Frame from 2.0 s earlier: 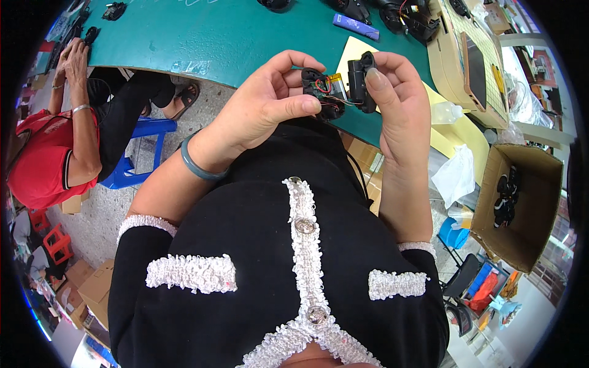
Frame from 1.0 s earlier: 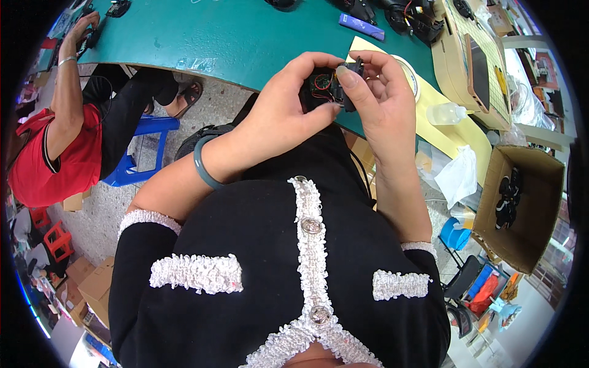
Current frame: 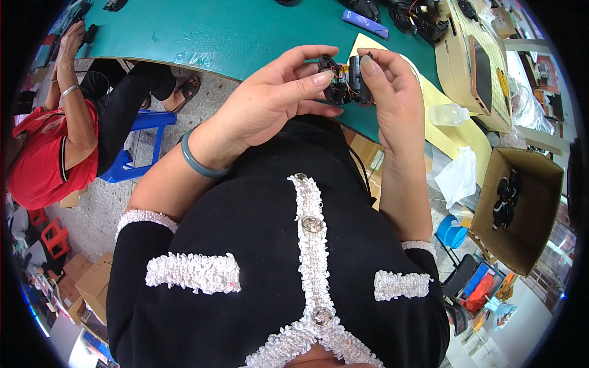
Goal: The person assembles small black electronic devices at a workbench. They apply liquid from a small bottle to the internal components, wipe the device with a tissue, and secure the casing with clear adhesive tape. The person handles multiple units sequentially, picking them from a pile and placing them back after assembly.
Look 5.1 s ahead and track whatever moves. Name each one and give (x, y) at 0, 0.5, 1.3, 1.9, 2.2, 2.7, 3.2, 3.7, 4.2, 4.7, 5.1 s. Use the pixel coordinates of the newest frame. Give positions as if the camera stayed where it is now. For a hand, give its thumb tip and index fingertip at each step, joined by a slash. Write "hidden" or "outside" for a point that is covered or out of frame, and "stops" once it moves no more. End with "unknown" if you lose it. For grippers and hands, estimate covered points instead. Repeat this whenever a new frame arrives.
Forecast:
small black electronic device: (346, 80) (343, 78) (344, 76) (343, 79) (347, 77) (389, 101) (397, 123) (421, 174) (453, 160) (448, 206) (469, 202)
left hand: (323, 72)/(340, 53) (328, 77)/(338, 51) (331, 83)/(339, 48) (290, 38)/(338, 54) (308, 50)/(335, 57) (337, 71)/(356, 49) (341, 89)/(319, 109) (371, 100)/(367, 97) (431, 159)/(459, 153) (431, 155)/(452, 149) (455, 173)/(472, 156)
right hand: (358, 61)/(362, 55) (345, 69)/(362, 54) (330, 82)/(360, 59) (354, 71)/(362, 55) (338, 80)/(367, 53) (408, 127)/(392, 75) (437, 159)/(391, 89) (435, 197)/(414, 147) (445, 163)/(463, 161) (439, 209)/(453, 198) (492, 214)/(469, 177)

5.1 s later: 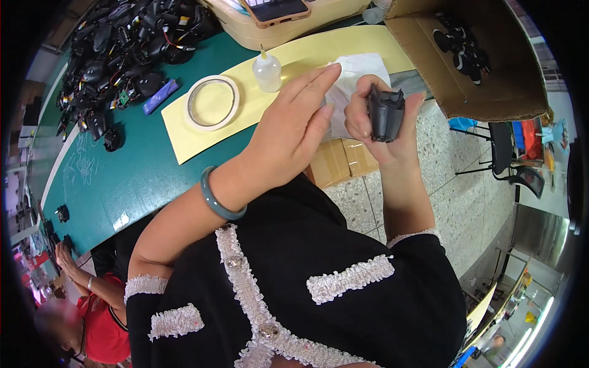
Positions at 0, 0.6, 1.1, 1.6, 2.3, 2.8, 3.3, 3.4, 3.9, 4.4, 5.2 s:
small black electronic device: (386, 114) (313, 151) (230, 184) (174, 199) (177, 201) (173, 196) (176, 187) (177, 185) (193, 188) (191, 193) (152, 184)
left hand: (328, 112)/(334, 71) (331, 199)/(279, 140) (254, 226)/(212, 170) (188, 225)/(167, 193) (188, 217)/(162, 181) (185, 209)/(163, 170) (189, 203)/(165, 168) (191, 201)/(165, 167) (197, 206)/(173, 178) (186, 209)/(174, 179) (150, 183)/(150, 165)
right hand: (431, 92)/(357, 91) (350, 181)/(302, 110) (263, 224)/(224, 138) (181, 228)/(167, 172) (192, 225)/(173, 180) (182, 219)/(162, 199) (190, 207)/(197, 190) (194, 211)/(200, 195) (214, 211)/(194, 158) (207, 199)/(199, 167) (242, 129)/(228, 116)

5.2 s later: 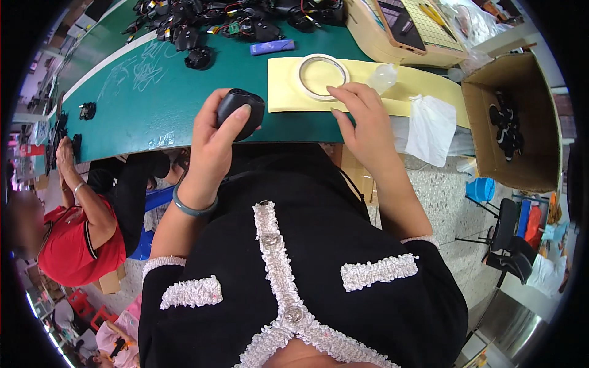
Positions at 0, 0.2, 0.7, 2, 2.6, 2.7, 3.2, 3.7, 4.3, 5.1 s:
small black electronic device: (240, 112) (237, 113) (252, 143) (263, 124) (260, 107) (262, 107) (259, 110) (268, 125) (279, 138) (242, 104)
roll of white adhesive tape: (322, 77) (318, 82) (293, 117) (299, 106) (302, 112) (302, 112) (297, 113) (300, 109) (318, 132) (294, 132)
left hand: (244, 109)/(245, 96) (238, 110)/(244, 96) (242, 149)/(275, 136) (252, 120)/(269, 97) (265, 109)/(260, 95) (266, 111)/(261, 94) (270, 111)/(260, 98) (265, 121)/(275, 107) (274, 143)/(287, 114) (262, 117)/(241, 77)
right hand: (338, 111)/(335, 95) (323, 106)/(323, 94) (342, 142)/(324, 122) (326, 111)/(306, 91) (294, 122)/(305, 118) (294, 121)/(305, 117) (288, 125)/(301, 118) (298, 122)/(291, 106) (297, 161)/(272, 110) (291, 130)/(281, 117)

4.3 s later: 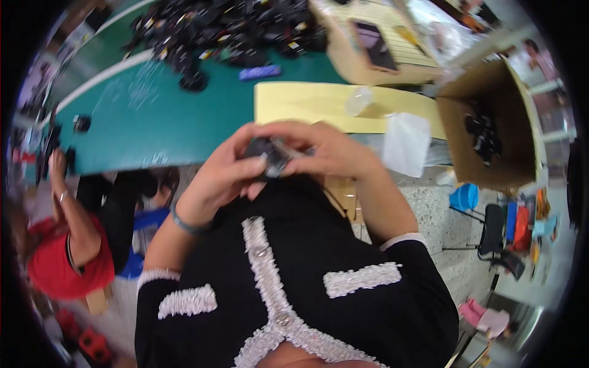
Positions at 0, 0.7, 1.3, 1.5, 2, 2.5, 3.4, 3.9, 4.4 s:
small black electronic device: (267, 156) (233, 126) (242, 134) (243, 138) (235, 134) (250, 119) (247, 121) (222, 141) (226, 134)
roll of white adhesive tape: (302, 149) (284, 149) (289, 138) (288, 133) (280, 131) (287, 117) (282, 116) (268, 127) (278, 119)
left hand: (263, 160)/(273, 135) (251, 137)/(232, 101) (253, 146)/(241, 111) (247, 146)/(243, 117) (237, 142)/(240, 119) (258, 125)/(247, 112) (260, 128)/(243, 117) (226, 142)/(225, 126) (232, 133)/(233, 120)
right hand: (284, 177)/(260, 131) (277, 149)/(268, 137) (276, 142)/(276, 135) (271, 141)/(274, 133) (259, 136)/(262, 126) (268, 117)/(273, 112) (284, 116)/(278, 114) (281, 141)/(276, 129) (280, 138)/(281, 128)

